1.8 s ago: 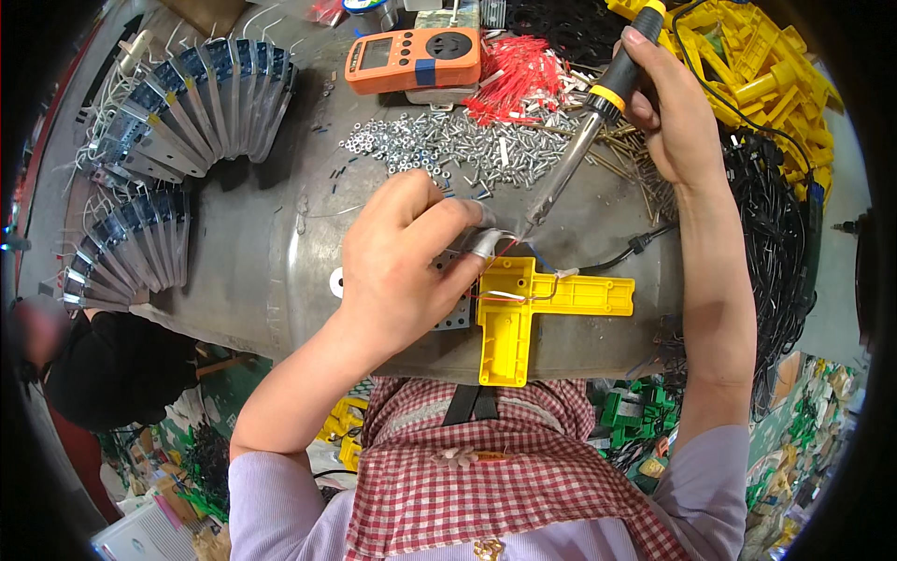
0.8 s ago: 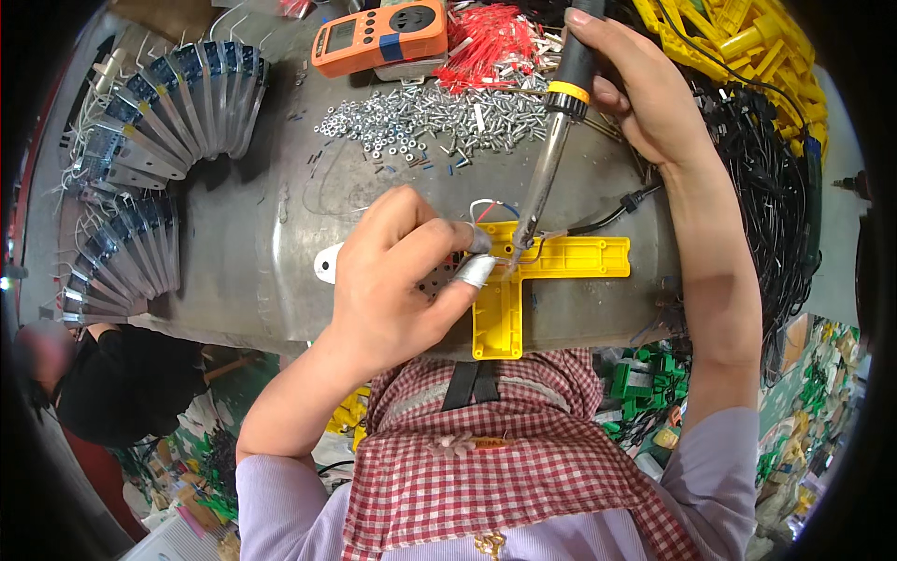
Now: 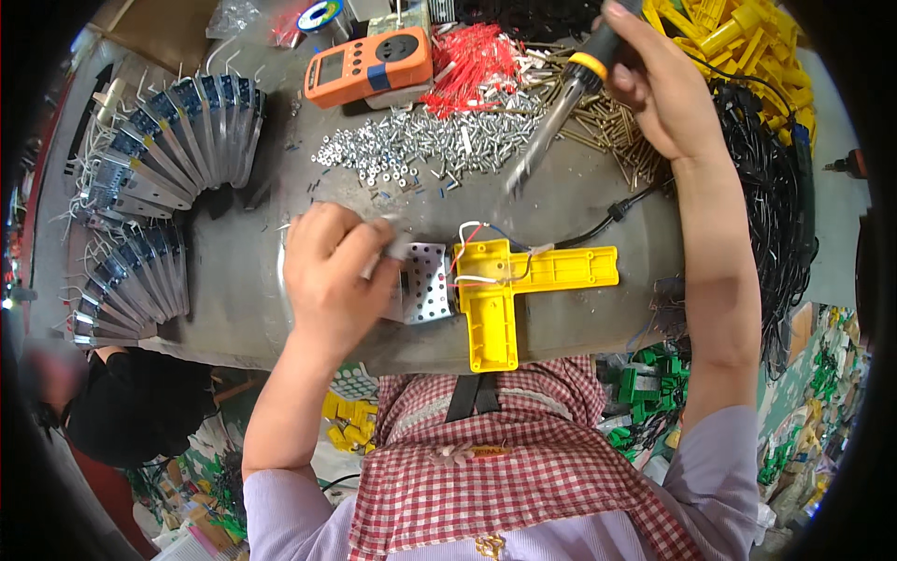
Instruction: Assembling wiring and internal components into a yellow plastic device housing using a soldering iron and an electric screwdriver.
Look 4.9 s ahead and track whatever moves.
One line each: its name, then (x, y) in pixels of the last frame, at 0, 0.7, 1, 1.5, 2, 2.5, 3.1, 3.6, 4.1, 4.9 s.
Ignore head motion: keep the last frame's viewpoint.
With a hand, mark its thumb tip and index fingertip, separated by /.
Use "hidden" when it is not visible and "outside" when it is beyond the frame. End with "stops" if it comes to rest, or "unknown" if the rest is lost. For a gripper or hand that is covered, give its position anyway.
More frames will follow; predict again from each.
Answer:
yellow T-shaped housing base: (493, 278) (487, 302) (479, 314) (479, 314) (479, 314) (479, 314) (479, 314) (479, 314) (479, 314) (491, 302)
perforated metal heating plate: (409, 283) (420, 299) (368, 283) stops
left hand: (395, 257)/(390, 241) (423, 342)/(421, 251) (542, 315)/(542, 223) (457, 278)/(451, 240) (461, 274)/(466, 257) (468, 272)/(467, 238) (469, 271)/(462, 262) (476, 274)/(472, 264) (476, 295)/(467, 280) (475, 326)/(474, 310)
right hand: (609, 14)/(600, 32) (521, 89)/(523, 88) (572, 262)/(566, 245) (515, 257)/(513, 238) (518, 262)/(519, 252) (519, 265)/(514, 245) (512, 270)/(512, 243) (526, 259)/(525, 247) (547, 275)/(543, 262) (539, 273)/(536, 244)

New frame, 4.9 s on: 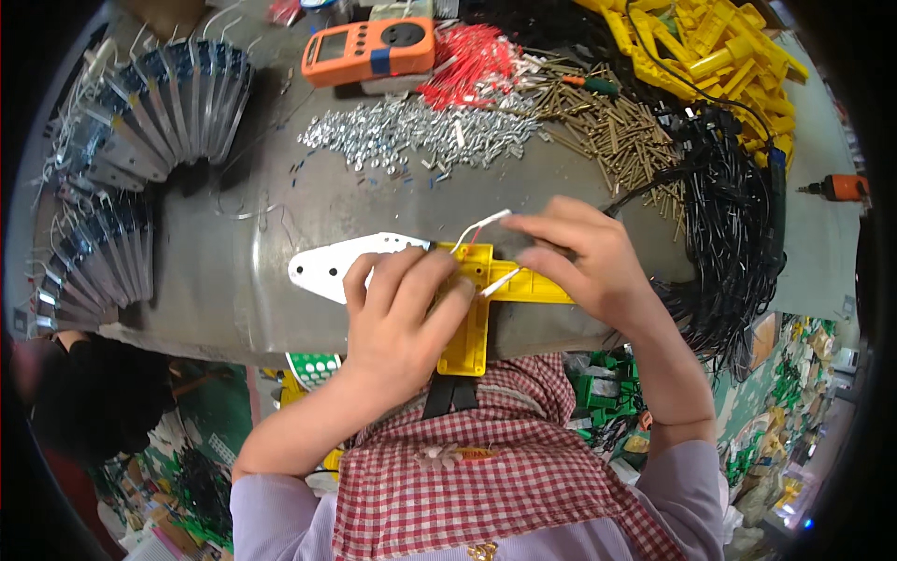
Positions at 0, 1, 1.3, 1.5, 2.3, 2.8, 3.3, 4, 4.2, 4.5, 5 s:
yellow T-shaped housing base: (475, 288) (509, 284) (495, 287) (486, 283) (488, 278) (510, 250) (509, 242) (476, 245) (469, 247) (474, 244) (467, 246)
perforated metal heating plate: (350, 264) (350, 264) (350, 264) (350, 264) (350, 264) (361, 259) (347, 253) (369, 258) stops
black power cord with wire leads: (617, 206) (626, 229) (626, 229) (626, 229) (607, 252) (599, 261) (582, 245) (600, 217) (592, 217) (593, 219) (607, 214)
small green and orange screwdriver: (593, 84) (625, 114) (592, 249) (610, 268) (606, 145) (480, 120) stops
left hand: (457, 313)/(459, 295) (471, 295)/(497, 256) (460, 335)/(478, 295) (460, 337)/(470, 298) (542, 257)/(517, 152) (504, 302)/(509, 207) (458, 280)/(499, 243) (479, 333)/(493, 282) (476, 338)/(491, 284) (478, 341)/(482, 293) (445, 354)/(460, 299)
right hand: (524, 261)/(521, 233) (622, 129)/(606, 111) (632, 217)/(591, 262) (645, 231)/(602, 300) (561, 151)/(527, 138) (611, 265)/(611, 241) (594, 258)/(600, 241) (509, 245)/(499, 223) (504, 250)/(473, 221) (505, 265)/(473, 239) (572, 139)/(559, 123)

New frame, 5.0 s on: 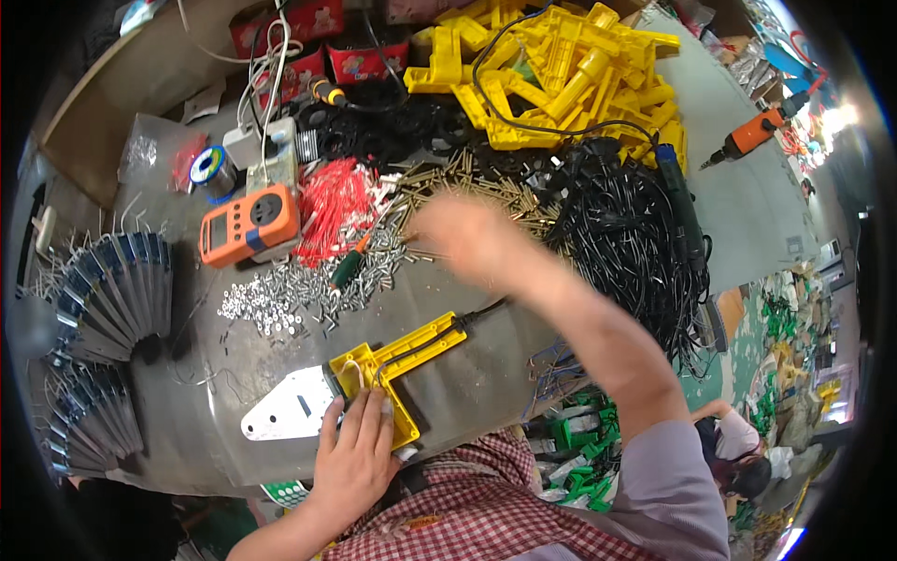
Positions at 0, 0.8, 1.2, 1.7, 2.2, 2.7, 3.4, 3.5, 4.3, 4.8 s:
yellow T-shaped housing base: (384, 367) (391, 372) (387, 370) (400, 367) (392, 369) (403, 392) hidden hidden hidden hidden
perforated metal heating plate: (294, 404) (294, 404) (294, 404) (294, 404) (294, 404) (294, 404) (294, 404) (273, 399) (306, 421) (306, 421)
yellow T-shaped housing cover: (575, 91) (575, 91) (576, 93) (557, 106) (504, 258) (401, 382) (400, 376) (386, 384) (378, 397) (378, 397)
left hand: (393, 458)/(388, 414) (398, 458)/(389, 417) (405, 450)/(390, 407) (410, 454)/(395, 416) (412, 456)/(402, 413) (408, 456)/(405, 416) (409, 387)/(389, 319) (395, 390)/(381, 338) (335, 330)/(345, 314) (315, 325)/(320, 295)
right hand: (448, 248)/(434, 236) (535, 101)/(538, 99) (569, 88)/(592, 80) (532, 113)/(544, 105) (521, 238)/(496, 209) (457, 365)/(430, 317) (426, 368)/(435, 331) (426, 368)/(431, 328) (431, 250)/(421, 244) (439, 428)/(434, 418)

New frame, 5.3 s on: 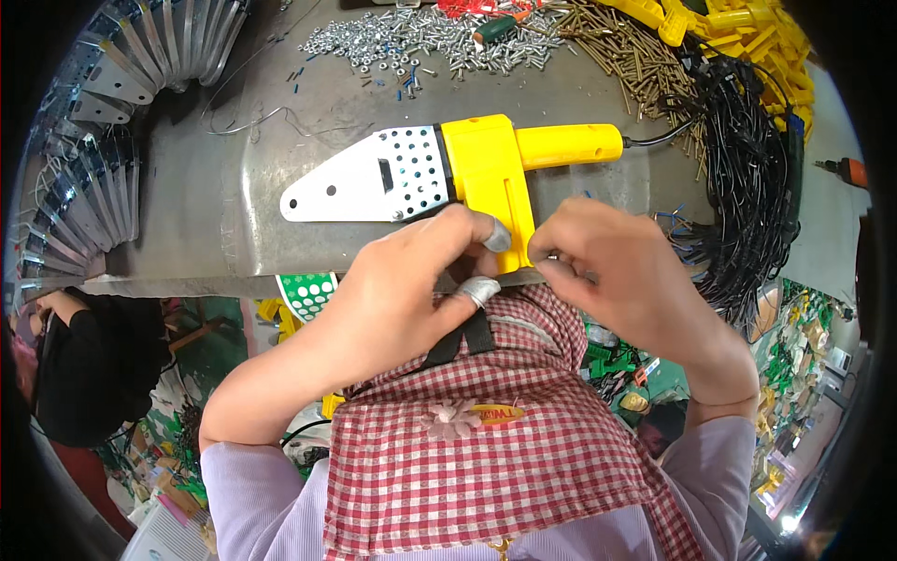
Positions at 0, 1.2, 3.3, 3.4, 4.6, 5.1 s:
perforated metal heating plate: (371, 178) (318, 194) (398, 194) (398, 194) (398, 194) (419, 218)
yellow T-shaped housing cover: (495, 168) (498, 182) (493, 183) (493, 183) (493, 183) (490, 195)
long brass screw: hidden hidden (687, 154) (690, 153) (566, 198) (515, 176)
left hand: (476, 290)/(485, 243) (478, 195)/(484, 128) (577, 122)/(581, 95) (579, 125)/(583, 99) (483, 110)/(494, 64) (481, 140)/(531, 104)
right hand: (552, 268)/(550, 247) (487, 94)/(479, 84) (692, 165)/(691, 150) (692, 161)/(692, 146) (594, 222)/(600, 208) (549, 195)/(542, 177)

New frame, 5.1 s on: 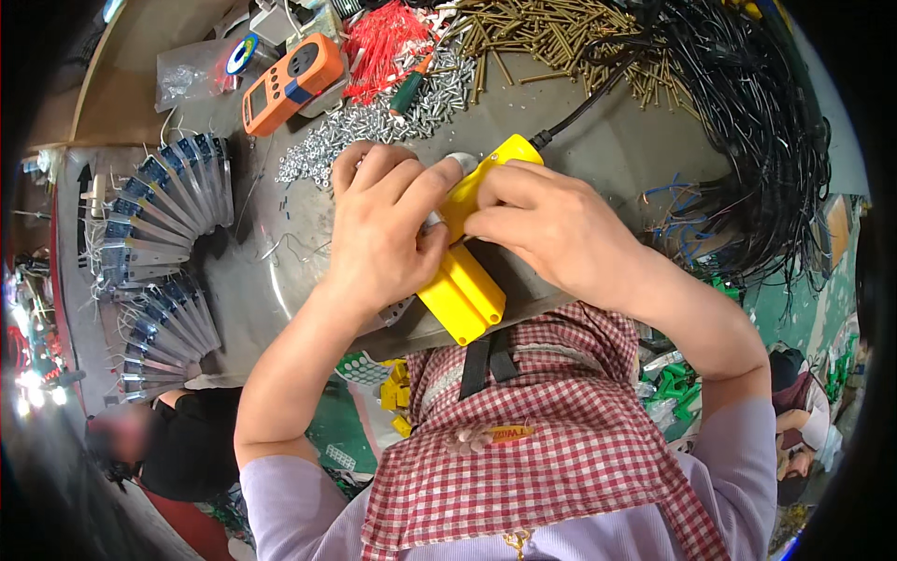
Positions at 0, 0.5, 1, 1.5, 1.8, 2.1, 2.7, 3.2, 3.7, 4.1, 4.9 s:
perforated metal heating plate: (388, 309) (346, 285) (335, 278) (348, 278) (352, 279) (356, 282) (355, 276) (353, 273) (377, 255) (325, 286) (335, 297)
yellow T-shaped housing cover: (454, 259) (488, 237) (466, 268) (477, 333) (486, 339) (492, 347) (495, 334) (496, 325) (536, 263) (485, 217) (473, 228)
dark green electric screwdriver: (795, 55) (795, 55) hidden (679, 40) (649, 81) (589, 62) (676, 195) (662, 215) (495, 440) (478, 382) (411, 475)
left hand: (430, 212)/(452, 163) (495, 237)/(486, 160) (506, 247)/(509, 182) (540, 240)/(532, 195) (545, 241)/(529, 201) (547, 245)/(530, 207) (549, 243)/(533, 208) (537, 236)/(537, 199) (541, 166)/(537, 140) (492, 250)/(467, 161) (463, 271)/(444, 178)

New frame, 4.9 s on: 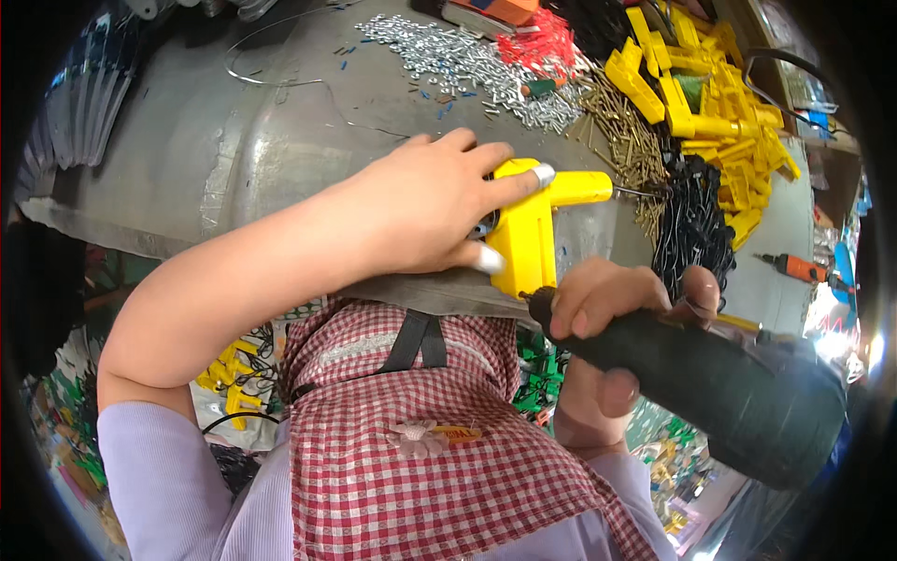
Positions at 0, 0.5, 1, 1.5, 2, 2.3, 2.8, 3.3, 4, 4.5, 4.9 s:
perforated metal heating plate: (354, 186) (353, 197) (357, 218) (361, 218) (358, 207) (331, 216) (403, 232) (410, 234) (419, 217) (385, 225) (385, 225)
yellow T-shaped housing cover: (528, 217) (528, 221) (511, 271) (510, 284) (500, 280) (488, 268) (492, 248) stops
dark green electric screwdriver: (694, 376) (673, 361) (710, 210) (723, 237) (732, 248) (717, 240) (636, 232) (627, 225) (622, 216) (620, 226) (625, 227)
left hand: (482, 244)/(538, 166) (481, 235)/(548, 186) (466, 284)/(532, 248) (478, 275)/(534, 256) (462, 286)/(508, 259) (442, 290)/(510, 244) (436, 270)/(452, 161) (453, 278)/(441, 159) (449, 256)/(466, 146) (402, 87)/(409, 61) (380, 95)/(401, 81)
right hand: (618, 424)/(710, 246) (590, 444)/(665, 267) (654, 215)/(651, 120) (656, 309)/(681, 162) (599, 263)/(643, 127) (772, 281)/(752, 167) (694, 226)/(673, 195) (689, 213)/(666, 183) (673, 210)/(658, 187) (674, 218)/(656, 191) (674, 219)/(657, 192)

